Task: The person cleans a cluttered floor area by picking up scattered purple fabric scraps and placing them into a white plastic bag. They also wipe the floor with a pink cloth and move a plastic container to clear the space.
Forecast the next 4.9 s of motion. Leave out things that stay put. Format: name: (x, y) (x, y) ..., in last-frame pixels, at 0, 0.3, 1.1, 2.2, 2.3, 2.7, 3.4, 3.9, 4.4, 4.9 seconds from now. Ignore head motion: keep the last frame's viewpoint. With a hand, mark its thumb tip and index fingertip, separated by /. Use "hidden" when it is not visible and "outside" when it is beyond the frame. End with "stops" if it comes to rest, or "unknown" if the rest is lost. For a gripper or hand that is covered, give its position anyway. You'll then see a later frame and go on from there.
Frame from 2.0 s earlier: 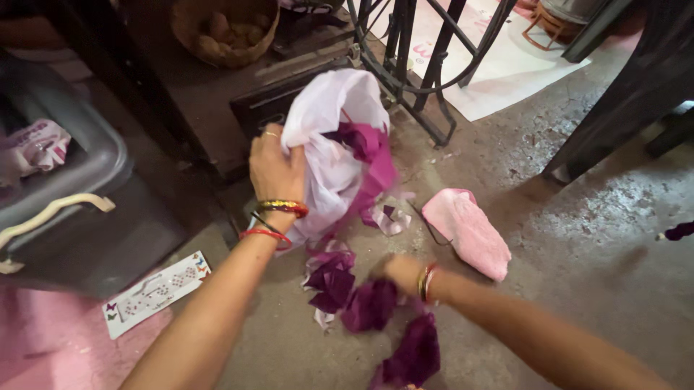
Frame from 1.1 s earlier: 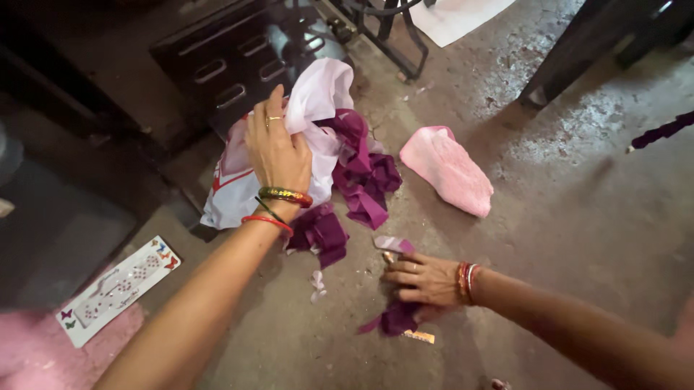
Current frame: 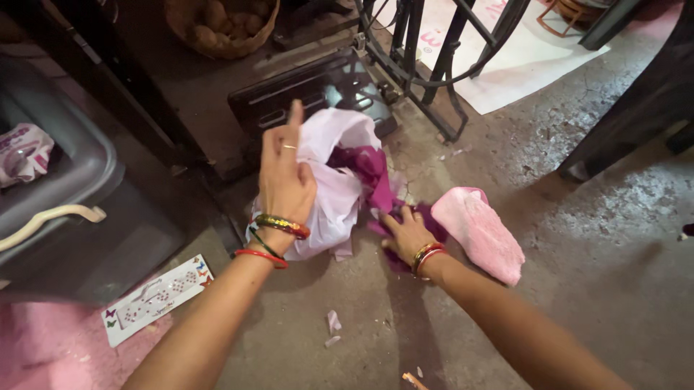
white plastic bag with red print: (325, 184) (328, 206) (319, 219) (332, 236) (332, 236) (330, 240) (342, 227) (338, 223) (339, 214) (342, 217)
bunch of magenta fabric scraps: (401, 217) (412, 202) (373, 199) (377, 221) (375, 221) (381, 235) hidden hidden hidden hidden
dark purple fabric scraps: (426, 224) (438, 236) (436, 235) (424, 200) (432, 194) (370, 195) hidden hidden hidden hidden
small orange wrapper: hidden hidden hidden (415, 218) (415, 218) (415, 218) (415, 218) (429, 206) (502, 191) (502, 191)
left hand: (298, 166)/(298, 110) (313, 176)/(328, 152) (365, 161)/(356, 168) (355, 195)/(334, 179) (353, 193)/(339, 176) (358, 153)/(355, 152) (336, 155)/(355, 145) (351, 162)/(368, 151) (358, 159)/(374, 145) (352, 157)/(368, 145)
right hand: (388, 238)/(387, 215) (421, 184)/(417, 174) (322, 217)/(316, 196) (420, 188)/(422, 187) (427, 178)/(430, 177) (368, 190)/(362, 183) (432, 202)/(425, 199) (424, 215)/(427, 215) (437, 179)/(436, 162) (452, 181)/(446, 170)

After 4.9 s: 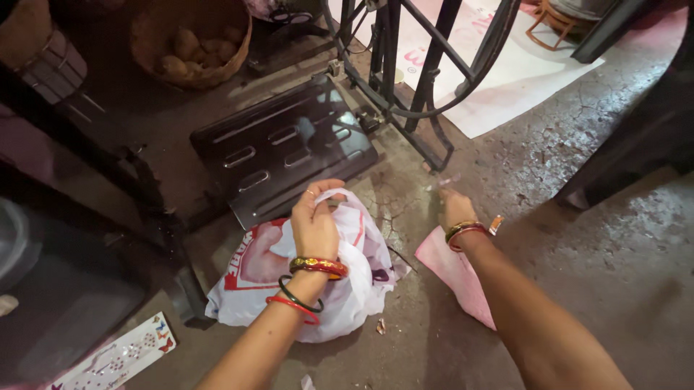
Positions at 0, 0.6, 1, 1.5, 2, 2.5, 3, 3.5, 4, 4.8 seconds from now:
white plastic bag with red print: (309, 271) (303, 259) (309, 262) (310, 262) (312, 262) (309, 262) (312, 261) (305, 256) (307, 266) (314, 205)
left hand: (320, 201)/(338, 187) (264, 195)/(271, 167) (301, 196)/(314, 177) (310, 197)/(322, 178) (316, 197)/(328, 178) (319, 200)/(331, 182) (317, 197)/(329, 179) (267, 186)/(276, 159) (318, 199)/(294, 146) (269, 181)/(288, 160)
right hand: (444, 205)/(438, 193) (420, 210)/(425, 189) (424, 203)/(435, 183) (448, 199)/(463, 182) (435, 199)/(442, 182) (425, 199)/(429, 192) (427, 191)/(433, 189) (388, 210)/(382, 210) (336, 203)/(353, 182) (410, 145)/(392, 121)

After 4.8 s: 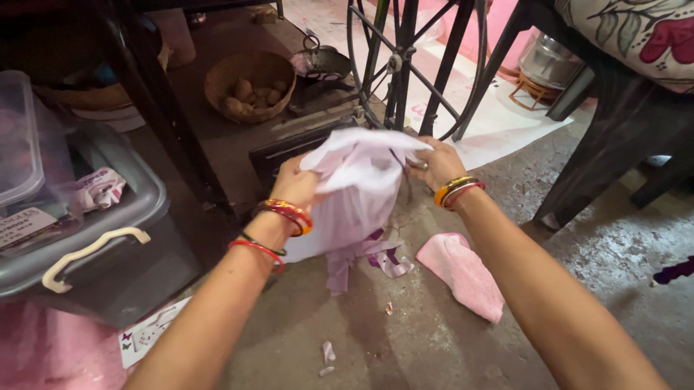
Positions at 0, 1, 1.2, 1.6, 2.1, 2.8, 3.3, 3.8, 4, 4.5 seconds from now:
white plastic bag with red print: (349, 193) (313, 184) (315, 186) (317, 190) (320, 193) (333, 211) (337, 230) (342, 232) (341, 234) (346, 236)
small purple and lilac fabric scraps: (377, 256) (376, 242) (382, 240) (372, 240) (390, 240) (420, 203) (393, 193) (434, 168) (409, 194) hidden
left hand: (324, 168)/(336, 156) (309, 175)/(321, 138) (314, 176)/(325, 142) (317, 183)/(332, 144) (321, 186)/(335, 150) (376, 195)/(368, 175) (385, 216)/(376, 192) (373, 230)/(370, 201) (376, 239)/(376, 208) (377, 265)/(388, 239)
right hand: (418, 154)/(405, 139) (356, 249)/(352, 240) (403, 227)/(395, 215) (378, 254)/(384, 238) (396, 233)/(396, 233) (416, 184)/(410, 199) (397, 179)/(391, 190) (444, 161)/(437, 165) (413, 178)/(413, 189) (376, 213)/(375, 215)

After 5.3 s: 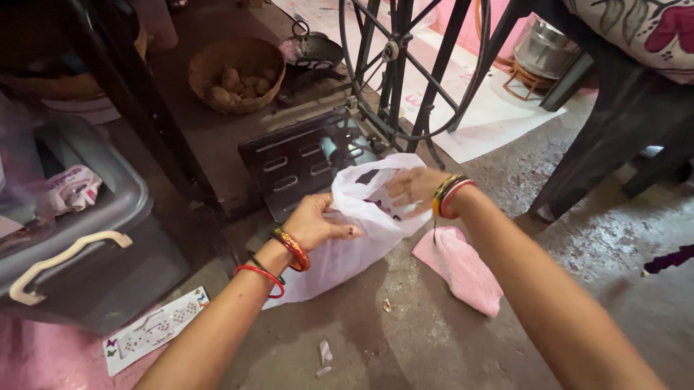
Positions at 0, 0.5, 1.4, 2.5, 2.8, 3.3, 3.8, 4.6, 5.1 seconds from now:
white plastic bag with red print: (352, 233) (368, 220) (367, 223) (352, 209) (355, 204) (359, 233) (368, 261) (345, 286) (350, 219)
pink cloth: (461, 269) (455, 268) (458, 282) (447, 283) (455, 292) stops
left hand: (355, 233)/(358, 211) (364, 225)/(365, 199) (362, 232)/(362, 206) (392, 197)/(386, 177) (408, 211)/(407, 195) (363, 247)/(361, 220) (354, 277)/(353, 253) (366, 233)/(381, 212) (317, 253)/(306, 203)
right hand: (400, 200)/(386, 193) (449, 262)/(453, 247) (439, 182)/(435, 179) (441, 272)/(429, 256) (365, 306)/(364, 294) (343, 356)/(342, 352) (409, 237)/(405, 233) (390, 253)/(404, 217) (386, 194)/(402, 185)

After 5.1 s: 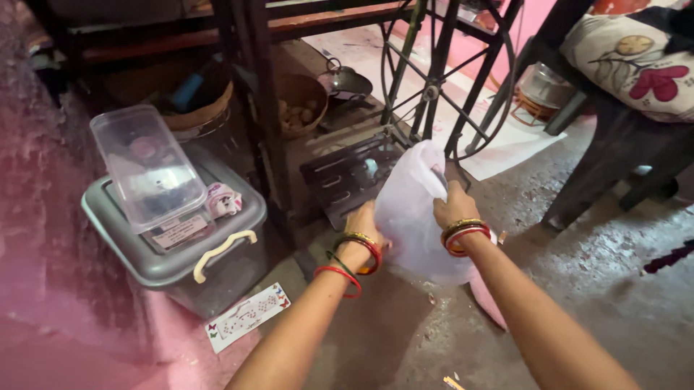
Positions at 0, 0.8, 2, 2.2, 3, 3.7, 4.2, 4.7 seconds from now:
white plastic bag with red print: (421, 217) (352, 271) (352, 271) (352, 271) (352, 271) (352, 271) (375, 276) (386, 252)
pink cloth: (488, 295) (488, 295) (488, 295) (488, 295) (488, 295) (488, 295) (488, 295) (482, 273)
clear plastic container: (150, 173) (150, 173) (142, 163) (134, 156) (143, 167) stops
left hand: (387, 246)/(374, 207) (342, 193)/(331, 184) (202, 168)/(173, 145) (189, 163)/(161, 139) (210, 178)/(189, 161) (357, 274)/(359, 220) (386, 270)/(375, 227) (364, 232)/(353, 219)
right hand: (436, 200)/(447, 193) (344, 209)/(351, 202) (235, 178)/(225, 178) (223, 170)/(215, 173) (226, 170)/(218, 170) (370, 277)/(368, 225) (391, 233)/(384, 234) (474, 290)/(474, 282)

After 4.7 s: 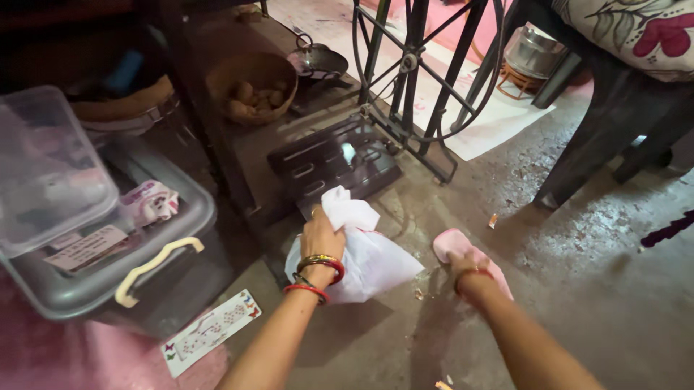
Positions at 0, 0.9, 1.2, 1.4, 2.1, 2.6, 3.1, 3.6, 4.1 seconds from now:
white plastic bag with red print: (356, 255) (299, 252) (264, 239) (245, 258) (266, 216) (190, 110) (186, 121) (203, 135) (157, 110)
pink cloth: (468, 260) (291, 149) (199, 64) (238, 156) (236, 162) (233, 170) (227, 259) (225, 304) (194, 292)
left hand: (337, 227)/(324, 213) (277, 200)/(268, 198) (222, 176)/(215, 187) (224, 184)/(217, 200) (195, 148)/(190, 155) (132, 150)/(134, 144) (187, 243)/(172, 186) (172, 260)/(189, 221) (180, 276)/(156, 227)
right hand: (460, 279)/(460, 269) (308, 141)/(307, 120) (219, 108)/(217, 92) (260, 177)/(256, 171) (269, 171)/(283, 172) (218, 112)/(228, 102) (195, 203)/(236, 169) (201, 217)/(234, 182) (178, 187)/(211, 143)

